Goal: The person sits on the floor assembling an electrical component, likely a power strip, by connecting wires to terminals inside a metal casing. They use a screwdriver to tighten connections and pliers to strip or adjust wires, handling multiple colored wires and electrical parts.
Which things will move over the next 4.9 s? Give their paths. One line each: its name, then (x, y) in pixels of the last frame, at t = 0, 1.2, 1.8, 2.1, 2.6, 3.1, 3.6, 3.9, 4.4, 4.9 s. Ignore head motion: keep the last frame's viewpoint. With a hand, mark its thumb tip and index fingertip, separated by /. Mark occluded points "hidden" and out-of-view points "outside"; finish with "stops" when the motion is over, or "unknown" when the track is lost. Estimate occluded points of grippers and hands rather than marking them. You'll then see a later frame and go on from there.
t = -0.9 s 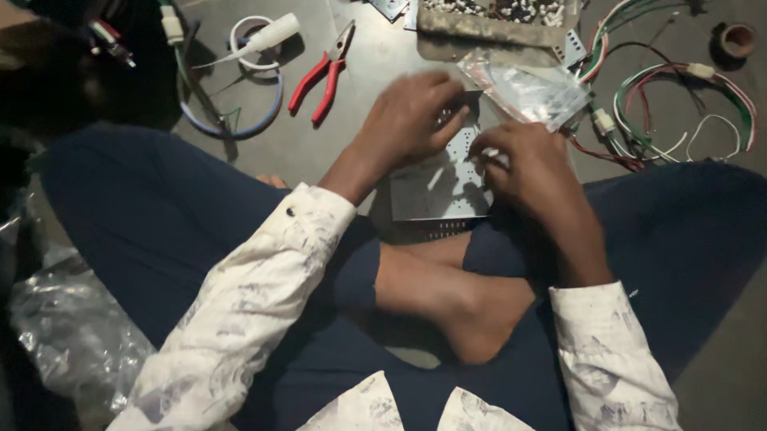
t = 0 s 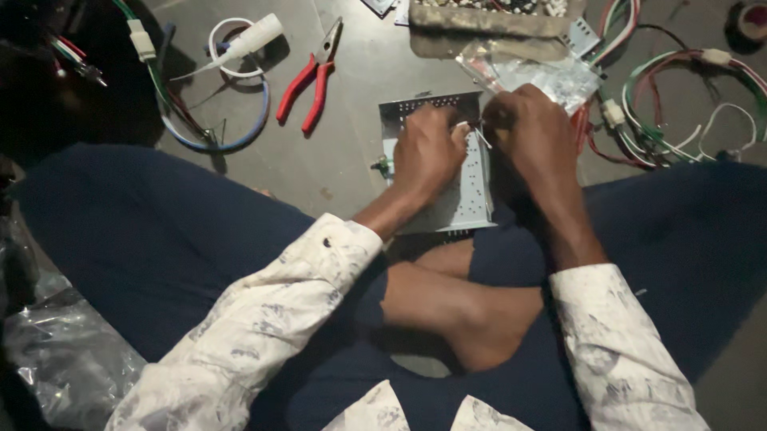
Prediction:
left hand: (464, 126)/(455, 117) (478, 114)/(469, 108) (484, 116)/(483, 107) (483, 117)/(485, 104) stops
right hand: (491, 127)/(491, 114) (497, 132)/(498, 117) (492, 112)/(505, 102) (488, 109)/(504, 98) (490, 105)/(504, 94) (494, 110)/(504, 101) (492, 109)/(505, 97) stops

